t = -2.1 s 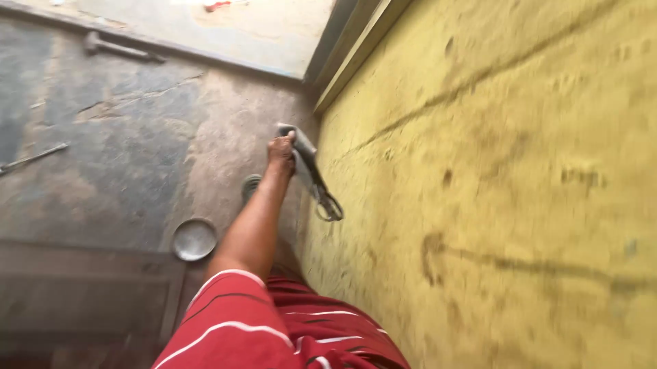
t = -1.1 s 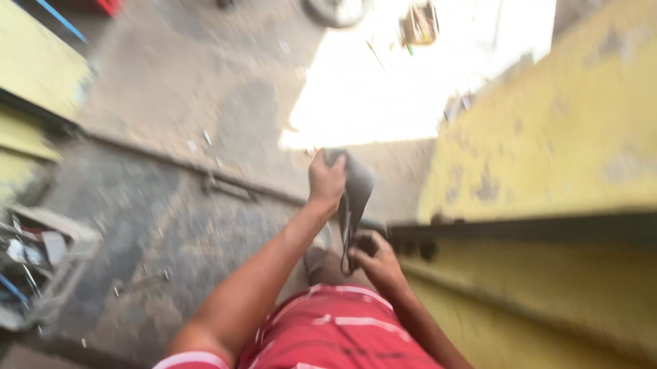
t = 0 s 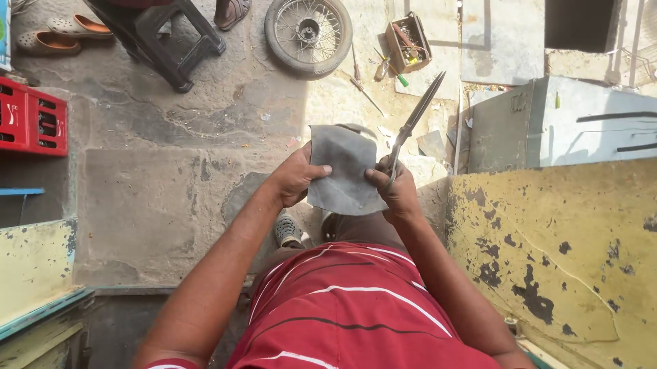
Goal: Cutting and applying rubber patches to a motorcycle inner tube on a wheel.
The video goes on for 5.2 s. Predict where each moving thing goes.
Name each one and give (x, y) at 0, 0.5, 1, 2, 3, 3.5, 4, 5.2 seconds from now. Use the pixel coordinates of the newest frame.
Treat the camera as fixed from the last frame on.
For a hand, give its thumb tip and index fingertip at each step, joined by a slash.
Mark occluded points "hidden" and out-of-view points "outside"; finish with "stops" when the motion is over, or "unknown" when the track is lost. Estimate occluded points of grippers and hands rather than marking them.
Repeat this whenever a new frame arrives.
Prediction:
large metal scissors: (404, 133) outside outside (312, 13) (310, 13) (312, 18) (314, 15) outside
long grey rubber sheet: (344, 169) (360, 21) outside (309, 3) (310, 0) outside outside (324, 1)
left hand: (331, 170)/(336, 143) outside outside (285, 9)/(284, 9) (289, 0)/outside outside (299, 5)/(297, 4) (307, 5)/(307, 6)
right hand: (368, 173)/(379, 166) (384, 12)/(393, 12) outside (313, 25)/(314, 32) (317, 19)/(314, 32) (314, 29)/(317, 37) (315, 25)/(317, 33) (318, 4)/(320, 5)

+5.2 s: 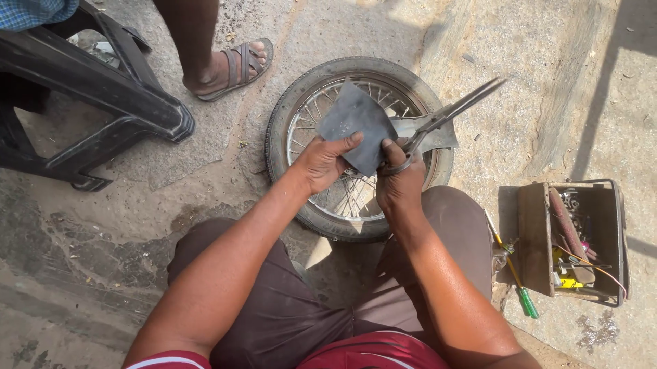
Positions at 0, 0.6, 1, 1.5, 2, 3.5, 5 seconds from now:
large metal scissors: (426, 128) (354, 151) (351, 152) (357, 148) (352, 150) (413, 116) (375, 129)
small grey rubber patch: (356, 125) (325, 114) (317, 108) (324, 134) (295, 130) (362, 117) (337, 99)
left hand: (355, 135)/(359, 129) (325, 115)/(321, 105) (318, 114)/(317, 104) (329, 139)/(322, 120) (288, 131)/(298, 119) (363, 138)/(369, 131) (332, 106)/(340, 106)
right hand: (387, 141)/(392, 142) (355, 194)/(355, 196) (342, 195)/(349, 202) (350, 184)/(352, 191) (355, 200)/(366, 203) (384, 143)/(381, 143) (366, 170)/(363, 178)

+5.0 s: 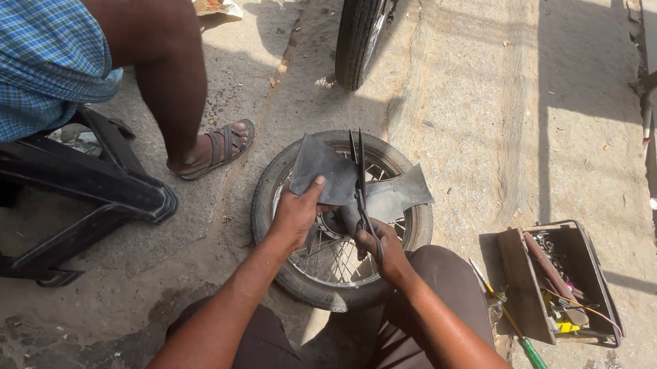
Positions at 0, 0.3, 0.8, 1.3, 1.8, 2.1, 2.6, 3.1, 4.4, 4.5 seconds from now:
large metal scissors: (361, 195) (345, 210) (344, 210) (346, 208) (354, 204) (360, 202) (348, 212) (347, 221) (360, 193) (360, 194)
small grey rubber patch: (324, 171) (299, 160) (312, 172) (317, 183) (327, 190) (330, 201) (300, 181) (298, 178) (338, 171) (338, 171)
left hand: (321, 178)/(328, 176) (295, 163)/(301, 165) (307, 171)/(306, 172) (315, 182)/(312, 180) (327, 192)/(323, 186) (328, 201)/(318, 192) (291, 178)/(293, 174) (289, 174)/(291, 169) (335, 173)/(341, 176) (337, 174)/(342, 177)
right hand: (359, 234)/(356, 240) (349, 252)/(355, 257) (340, 250)/(342, 252) (338, 247)/(341, 251) (342, 243)/(342, 243) (353, 241)/(354, 244) (346, 253)/(349, 255) (341, 254)/(350, 263) (353, 226)/(348, 234) (353, 226)/(347, 231)

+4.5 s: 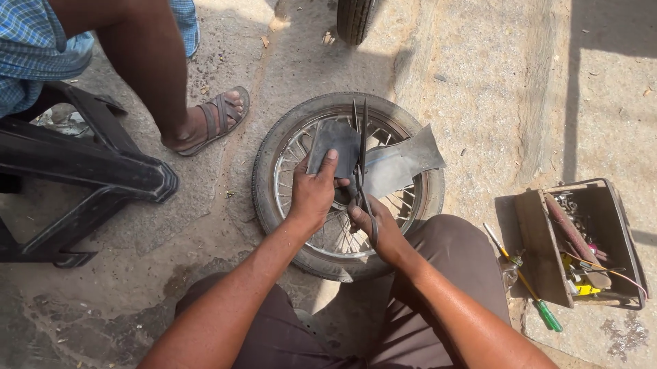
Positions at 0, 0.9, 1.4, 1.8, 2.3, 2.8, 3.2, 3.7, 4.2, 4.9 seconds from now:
large metal scissors: (360, 172) (349, 187) (343, 190) (348, 187) (359, 186) (366, 179) (358, 185) (352, 184) (493, 204) (461, 210)
long grey rubber sheet: (402, 162) (402, 162) (402, 162) (402, 162) (402, 162) (402, 162) (402, 162) (402, 162) (402, 162) (396, 138)
small grey rubber patch: (336, 148) (302, 134) (306, 144) (316, 148) (333, 164) (331, 166) (332, 172) (323, 180) (294, 197) (266, 221)
left hand: (334, 151)/(340, 154) (301, 136)/(308, 137) (305, 143)/(311, 142) (316, 150)/(321, 150) (334, 170)/(337, 163) (332, 171)/(336, 167) (333, 177)/(337, 169) (322, 185)/(323, 177) (290, 199)/(282, 197) (260, 225)/(258, 219)
right hand: (353, 209)/(349, 212) (355, 228)/(357, 231) (349, 233)/(352, 236) (348, 231)/(354, 234) (354, 220)/(355, 220) (360, 214)/(361, 221) (355, 222)/(356, 224) (354, 223)/(359, 227) (481, 214)/(496, 224) (380, 171)/(372, 157)

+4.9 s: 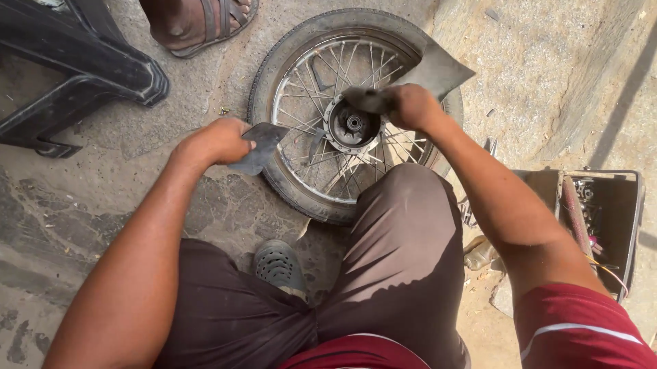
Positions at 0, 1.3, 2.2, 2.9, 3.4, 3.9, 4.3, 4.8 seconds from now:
long grey rubber sheet: (423, 78) (557, 89) stops
small grey rubber patch: (259, 148) (268, 101) (310, 102) (326, 90) stops
black inner tube: hidden hidden hidden (278, 137) (271, 120) (285, 122) (289, 120) (297, 119)
left hand: (252, 151)/(251, 144) (270, 108)/(260, 115) (279, 119)/(242, 90) (266, 128)/(246, 102) (269, 125)/(246, 104) (266, 126)/(244, 99) (268, 125)/(243, 91) (270, 127)/(241, 93)
right hand: (395, 115)/(390, 98) (395, 118)/(413, 107) (320, 95)/(327, 90) (265, 144)/(269, 144) (262, 141)/(269, 140) (294, 139)/(307, 141) (295, 125)/(303, 125) (344, 102)/(336, 90)

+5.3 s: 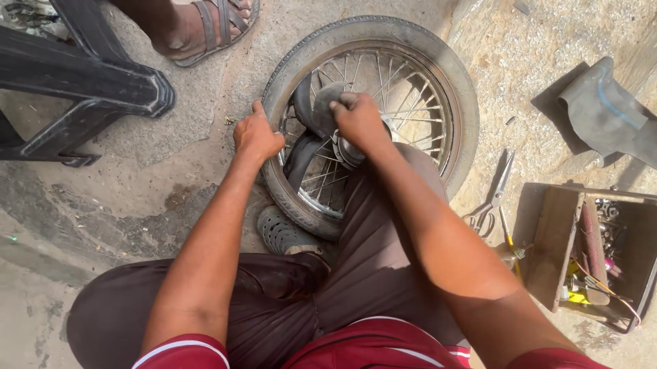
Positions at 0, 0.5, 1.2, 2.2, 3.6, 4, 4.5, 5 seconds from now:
small grey rubber patch: (327, 107) (289, 118) (316, 125) (359, 92) (303, 127) (306, 139) (293, 130) (283, 133)
black inner tube: (306, 131) (293, 143) (292, 132) (298, 111) (290, 130) (289, 131) (285, 141) (279, 153)
left hand: (275, 138)/(254, 105) (270, 143)/(249, 108) (274, 145)/(248, 112) (317, 134)/(314, 129) (289, 155)/(283, 160) (291, 155)/(283, 158) (284, 150)/(277, 149) (272, 158)/(238, 135)
right hand: (333, 103)/(335, 106) (293, 140)/(284, 123) (283, 146)/(285, 143) (366, 82)/(378, 58) (311, 139)/(309, 131) (309, 129)/(299, 127) (290, 129)/(289, 129) (280, 135)/(286, 135)

